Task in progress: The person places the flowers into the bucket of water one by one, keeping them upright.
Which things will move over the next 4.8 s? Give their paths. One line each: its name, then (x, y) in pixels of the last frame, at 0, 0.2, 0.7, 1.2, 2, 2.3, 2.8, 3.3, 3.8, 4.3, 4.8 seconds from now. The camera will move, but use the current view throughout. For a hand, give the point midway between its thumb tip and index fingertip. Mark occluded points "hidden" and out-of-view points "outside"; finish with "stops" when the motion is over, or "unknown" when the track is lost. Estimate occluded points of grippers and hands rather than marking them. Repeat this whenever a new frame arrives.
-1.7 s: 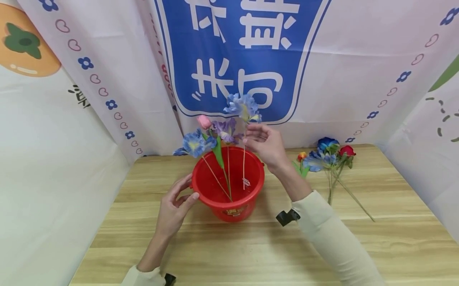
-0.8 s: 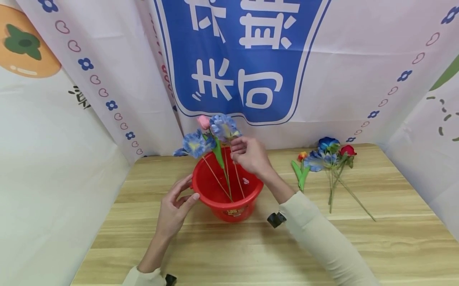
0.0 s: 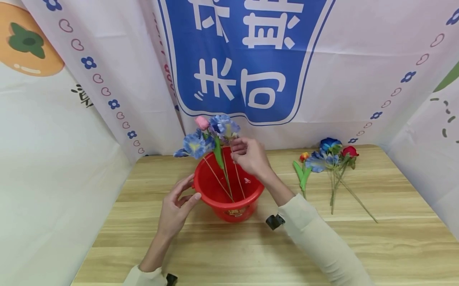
light blue iris flower: (225, 129) (234, 127) (242, 116) (234, 124) (239, 114) (234, 102) (203, 110) (202, 136) stops
right hand: (225, 150) (228, 148) (235, 140) (228, 146) (231, 138) (227, 128) (203, 135) (206, 154) (212, 157) (233, 150) (275, 149)

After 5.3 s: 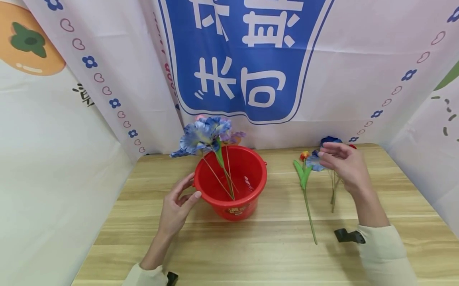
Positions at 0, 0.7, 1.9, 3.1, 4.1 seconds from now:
dark blue rose: (331, 141) (331, 141) (332, 147) (348, 118) (325, 103)
right hand: (314, 150) (331, 158) (325, 171) (334, 154) (315, 144)

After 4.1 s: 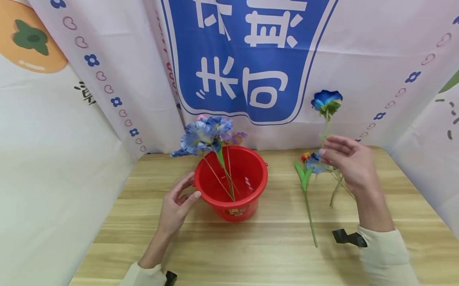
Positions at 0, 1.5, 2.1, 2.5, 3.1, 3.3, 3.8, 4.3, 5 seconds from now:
dark blue rose: (327, 104) (260, 91) (236, 112) (230, 117) (244, 133) stops
right hand: (317, 145) (251, 136) (234, 151) (232, 154) (237, 154) (245, 152) (278, 150) (311, 148) (339, 156)

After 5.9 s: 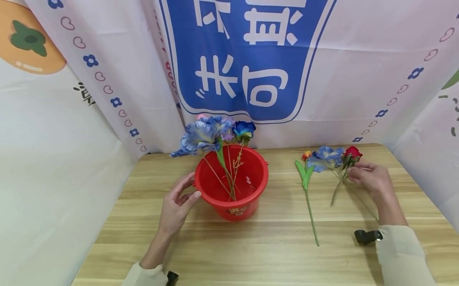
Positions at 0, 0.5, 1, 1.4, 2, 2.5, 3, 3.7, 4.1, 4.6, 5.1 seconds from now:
red rose: (352, 155) (350, 155) (354, 147) (352, 137) (344, 125) (323, 104) (294, 95) (263, 99) (251, 111) (235, 123) (228, 131)
right hand: (341, 168) (338, 169) (340, 163) (337, 156) (329, 147) (307, 132) (279, 125) (253, 128) (243, 137) (231, 147) (228, 154)

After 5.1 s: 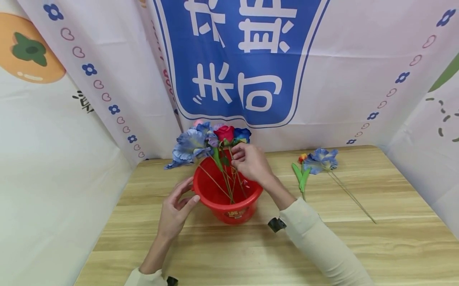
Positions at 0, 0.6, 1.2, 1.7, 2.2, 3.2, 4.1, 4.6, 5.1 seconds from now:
light blue iris flower: (322, 160) (322, 160) (322, 160) (322, 160) (322, 160) (322, 160) (320, 151) (313, 132) (288, 114)
right hand: (225, 158) (235, 156) (270, 153) (306, 152) (328, 159) (334, 177) (323, 173) (309, 160) (284, 146)

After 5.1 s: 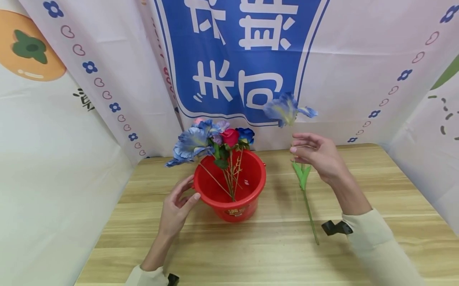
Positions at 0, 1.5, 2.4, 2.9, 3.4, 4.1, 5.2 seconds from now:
light blue iris flower: (289, 111) (221, 103) (224, 125) (228, 126) stops
right hand: (285, 144) (221, 135) (219, 154) (227, 152) (248, 148) (282, 152) (300, 181)

